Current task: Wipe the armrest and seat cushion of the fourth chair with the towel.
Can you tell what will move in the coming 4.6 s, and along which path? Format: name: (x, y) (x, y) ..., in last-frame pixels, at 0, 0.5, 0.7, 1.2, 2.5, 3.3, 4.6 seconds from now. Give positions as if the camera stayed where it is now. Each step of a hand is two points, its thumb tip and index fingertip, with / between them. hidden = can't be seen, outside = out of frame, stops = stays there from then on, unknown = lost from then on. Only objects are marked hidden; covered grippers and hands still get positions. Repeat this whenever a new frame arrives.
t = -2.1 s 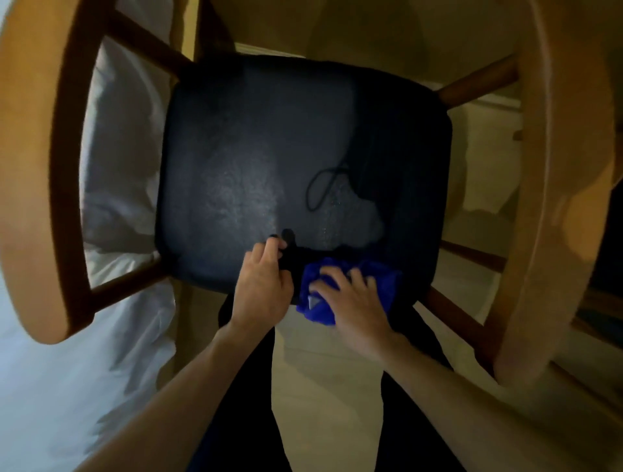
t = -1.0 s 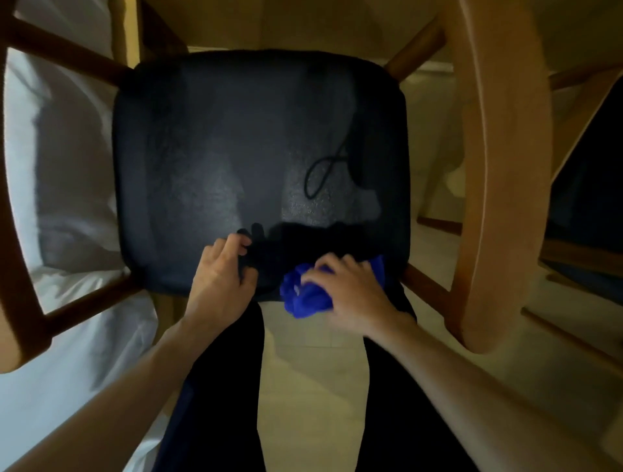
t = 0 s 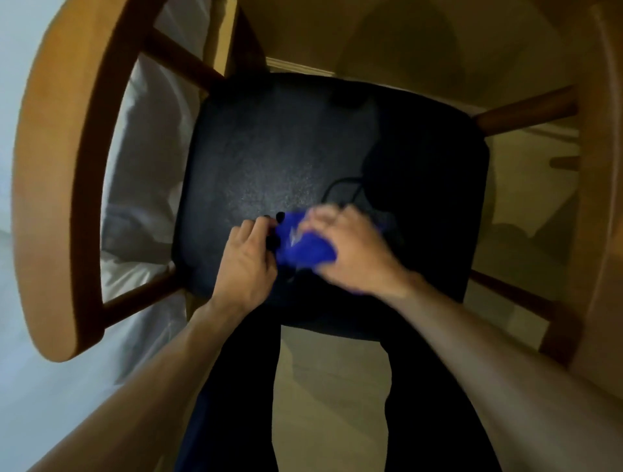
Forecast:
blue towel: (310, 242) (322, 257) (321, 295) (326, 97) (279, 58) (221, 155) (393, 121)
left hand: (264, 253)/(273, 226) (242, 233)/(249, 206) (261, 265)/(268, 238) (246, 223)/(249, 195) (196, 201)/(189, 172) (182, 246)/(176, 217) (264, 264)/(265, 234)
right hand: (313, 263)/(300, 231) (323, 287)/(310, 254) (323, 321)/(308, 293) (304, 93)/(320, 61) (252, 43)/(270, 14) (223, 169)/(204, 129) (394, 142)/(404, 94)

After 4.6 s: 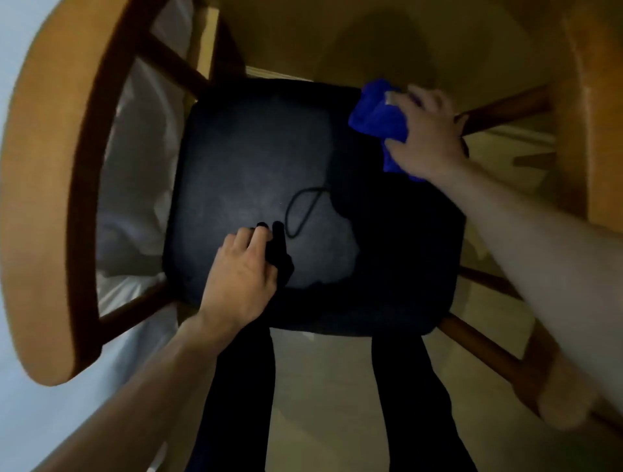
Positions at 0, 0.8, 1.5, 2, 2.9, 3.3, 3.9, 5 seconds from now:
blue towel: (384, 123) (381, 317) (404, 292) (350, 103) (382, 94) (356, 96) (438, 193) (420, 259)
left hand: (268, 266)/(267, 236) (335, 358)/(334, 332) (367, 270)/(367, 240) (328, 173)/(321, 147) (341, 207)/(345, 187) (344, 204)/(342, 182) (370, 233)/(373, 208) (366, 283)/(379, 238)
right hand: (386, 143)/(392, 97) (386, 340)/(372, 299) (390, 322)/(412, 278) (383, 115)/(333, 100) (394, 113)/(377, 90) (372, 98)/(349, 90) (439, 224)/(443, 193) (417, 290)/(431, 253)

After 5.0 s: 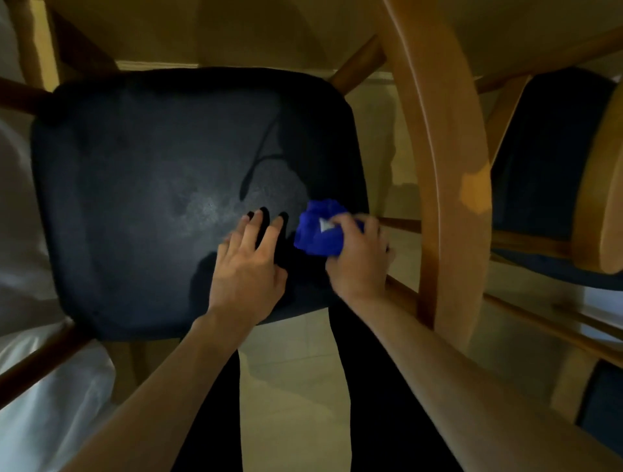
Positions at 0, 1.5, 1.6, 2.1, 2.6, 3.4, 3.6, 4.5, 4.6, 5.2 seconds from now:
blue towel: (325, 229) (293, 294) (256, 302) (250, 285) (224, 273) (336, 212) (203, 227) (103, 289) (117, 322) (108, 272)
left hand: (274, 268)/(276, 220) (179, 377)/(170, 325) (164, 387)/(152, 335) (176, 383)/(164, 331) (173, 336)/(157, 293) (203, 313)/(172, 272) (149, 329)/(109, 291) (125, 364)/(98, 332) (129, 380)/(114, 350) (95, 341)/(56, 301)
right hand: (330, 259)/(334, 221) (269, 320)/(295, 294) (231, 330)/(255, 302) (247, 306)/(262, 267) (207, 306)/(221, 272) (323, 230)/(349, 194) (196, 256)/(217, 210) (124, 316)/(92, 280) (138, 345)/(101, 324) (134, 298)/(98, 266)

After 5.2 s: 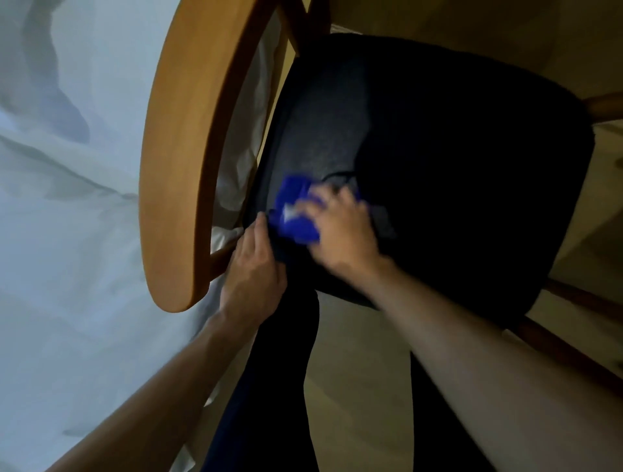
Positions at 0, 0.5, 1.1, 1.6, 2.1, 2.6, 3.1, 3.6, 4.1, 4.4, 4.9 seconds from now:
blue towel: (304, 209) (369, 100) (293, 78) (264, 163) (290, 239) (436, 66) (401, 246) (427, 251) (532, 206) (462, 282) (503, 273)
left hand: (276, 261)/(264, 215) (279, 242)/(274, 202) (275, 249)/(266, 207) (290, 293)/(265, 250) (286, 265)/(259, 211) (319, 192)/(304, 123) (367, 261)/(368, 201) (377, 269)/(385, 211) (432, 278)/(456, 233) (435, 284)/(459, 244) (409, 332)/(403, 257)
right hand: (312, 240)/(299, 200) (371, 131)/(377, 86) (299, 100)/(300, 61) (276, 174)/(257, 140) (287, 264)/(272, 250) (437, 88)/(450, 39) (410, 257)/(394, 219) (429, 277)/(427, 243) (523, 247)/(553, 198) (429, 317)/(465, 282) (519, 279)/(508, 210)

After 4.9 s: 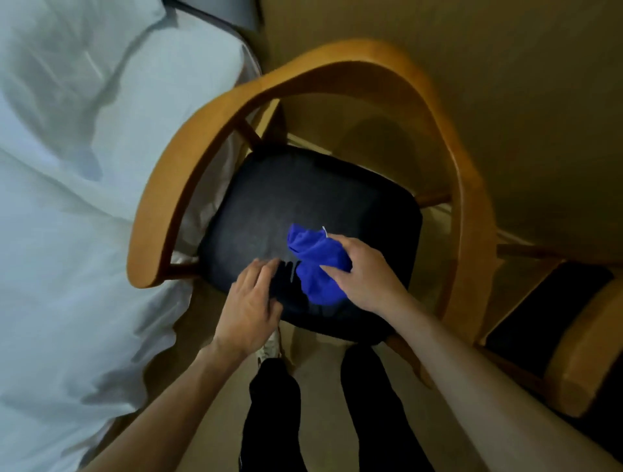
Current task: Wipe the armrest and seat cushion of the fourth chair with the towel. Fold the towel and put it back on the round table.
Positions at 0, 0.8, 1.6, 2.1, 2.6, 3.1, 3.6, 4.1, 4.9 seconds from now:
blue towel: (319, 264) (215, 300) hidden hidden hidden hidden hidden hidden hidden
left hand: (279, 302)/(277, 256) (177, 286)/(211, 218) unknown
right hand: (324, 265)/(323, 234) (231, 293)/(206, 241) unknown

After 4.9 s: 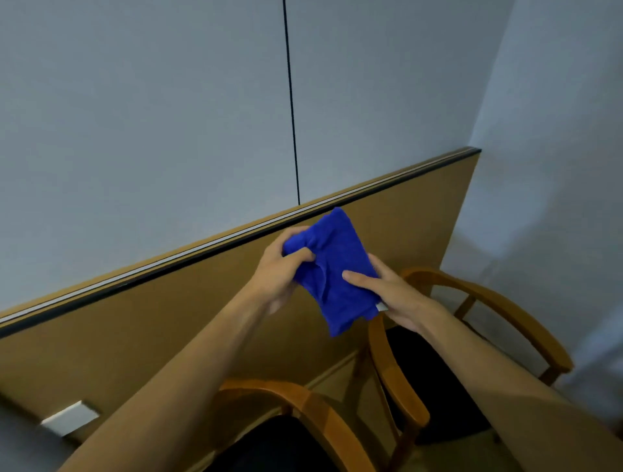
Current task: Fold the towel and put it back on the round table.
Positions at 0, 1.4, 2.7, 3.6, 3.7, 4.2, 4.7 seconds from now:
blue towel: (334, 270) outside hidden hidden hidden hidden hidden
left hand: (316, 260)/(319, 237) outside unknown
right hand: (342, 275)/(344, 257) outside unknown

